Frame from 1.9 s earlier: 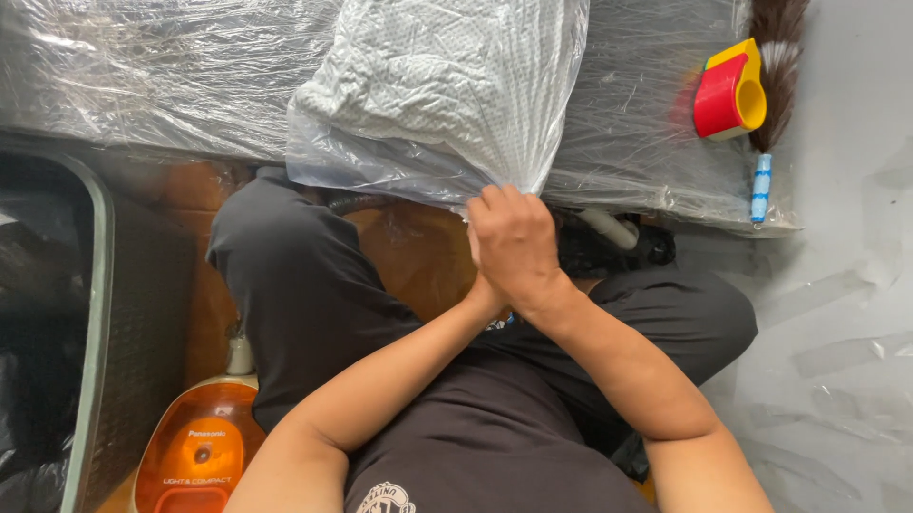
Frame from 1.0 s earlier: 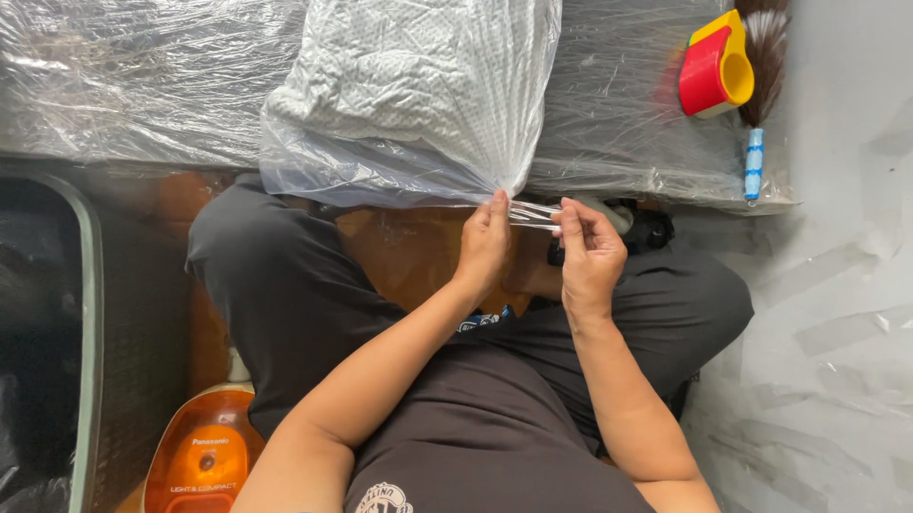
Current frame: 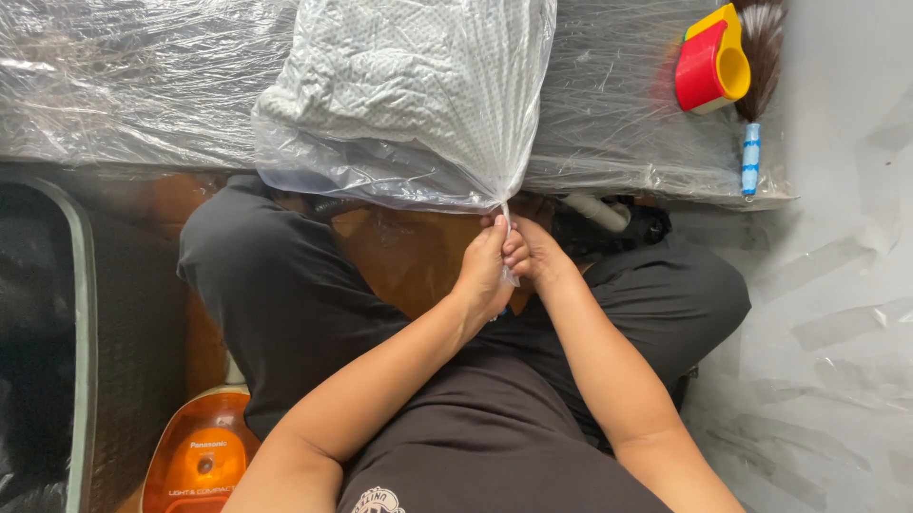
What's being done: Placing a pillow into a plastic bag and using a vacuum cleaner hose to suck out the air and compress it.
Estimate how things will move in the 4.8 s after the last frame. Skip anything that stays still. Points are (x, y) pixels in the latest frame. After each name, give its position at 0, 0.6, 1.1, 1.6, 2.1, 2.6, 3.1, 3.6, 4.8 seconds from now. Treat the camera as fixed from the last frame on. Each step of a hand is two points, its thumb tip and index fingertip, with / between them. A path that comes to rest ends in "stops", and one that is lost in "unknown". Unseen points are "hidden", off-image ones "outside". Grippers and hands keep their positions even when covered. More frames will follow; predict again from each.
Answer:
clear plastic bag with white pillow: (411, 94) (421, 97) (424, 91) (425, 76) (426, 77) (424, 85) (431, 82) (444, 81) (429, 89)
left hand: (501, 213)/(515, 223) (507, 213)/(510, 215) (507, 215)/(515, 204) (503, 213)/(510, 202) (509, 214)/(512, 203) (516, 224)/(521, 214) (519, 203)/(526, 214) (532, 207)/(538, 210) (516, 210)/(514, 223)
right hand: (502, 215)/(500, 223) (490, 196)/(491, 202) (464, 239)/(476, 225) (462, 203)/(461, 210) (488, 223)/(474, 202) (564, 217)/(564, 195) (573, 201)/(563, 197) (569, 196)/(562, 199) (501, 203)/(496, 202)

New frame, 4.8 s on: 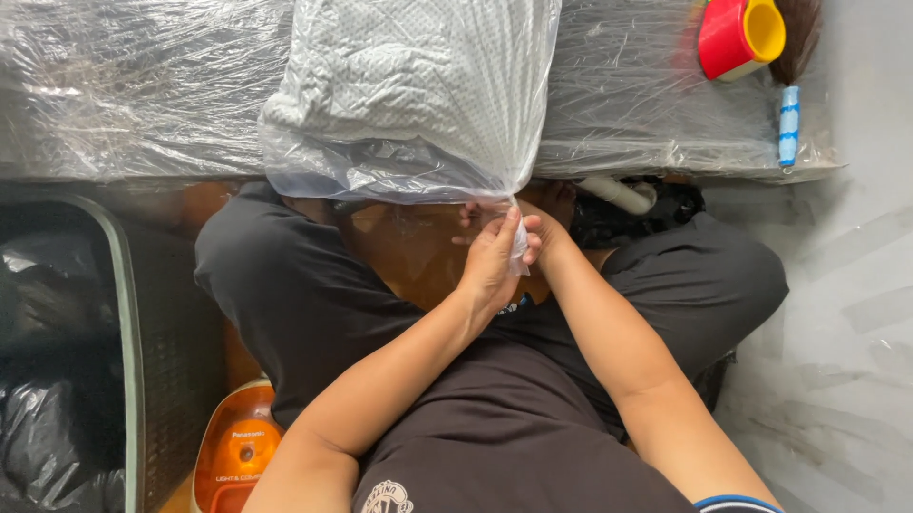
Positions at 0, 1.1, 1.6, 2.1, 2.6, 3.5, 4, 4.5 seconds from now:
left hand: (512, 206)/(513, 219) (507, 211)/(505, 217) (498, 213)/(504, 218) (510, 216)/(500, 202) (516, 213)/(514, 199) (519, 208)/(519, 202) stops
right hand: (501, 200)/(497, 198) (470, 207)/(473, 192) (478, 216)/(477, 211) (509, 212)/(495, 204) (534, 215)/(527, 198) (529, 204)/(534, 199) (531, 204)/(531, 203) (537, 206)/(529, 204)

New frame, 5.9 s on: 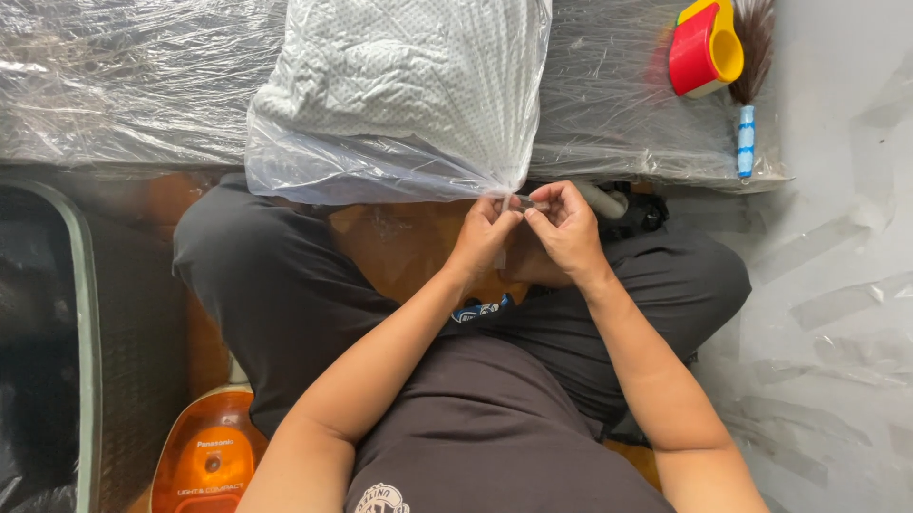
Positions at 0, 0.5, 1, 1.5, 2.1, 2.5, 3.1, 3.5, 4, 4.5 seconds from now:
clear plastic bag with white pillow: (404, 91) (402, 93) (404, 92) (407, 93) (410, 93) (414, 86) (423, 90) (414, 96) (422, 90) (421, 84)
left hand: (521, 213)/(518, 205) (520, 195)/(518, 198) (517, 196)/(516, 208) (528, 213)/(519, 213) (526, 213)/(519, 213) (527, 223)/(519, 221) (528, 225)/(521, 219) (528, 230)/(522, 225) (533, 206)/(529, 218) (527, 183)/(522, 210)
right hand: (526, 213)/(534, 198) (562, 211)/(569, 197) (526, 211)/(524, 215) (537, 208)/(528, 218) (528, 215)/(535, 208) (546, 197)/(548, 195) (543, 208)/(548, 210) (549, 203)/(553, 206) (538, 218)/(541, 210) (552, 219)/(547, 205)

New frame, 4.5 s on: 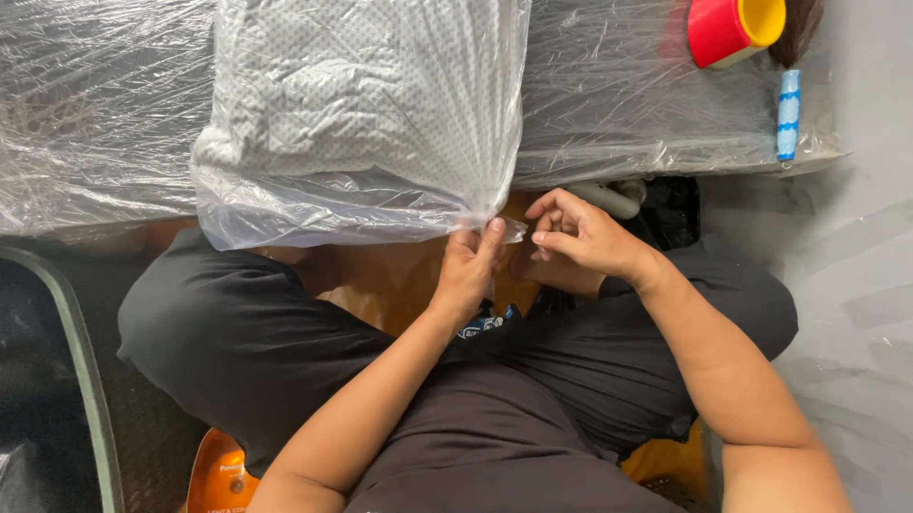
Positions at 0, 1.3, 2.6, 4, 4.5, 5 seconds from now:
left hand: (500, 214)/(497, 243) (524, 250)/(518, 247) (523, 235)/(524, 229) (524, 233)/(516, 245) (525, 230)/(527, 231) (522, 229)/(523, 231)
right hand: (540, 239)/(535, 220) (535, 227)/(533, 229) (538, 221)/(535, 232) (536, 231)/(537, 235) (535, 221)/(534, 231) (541, 220)/(547, 201)

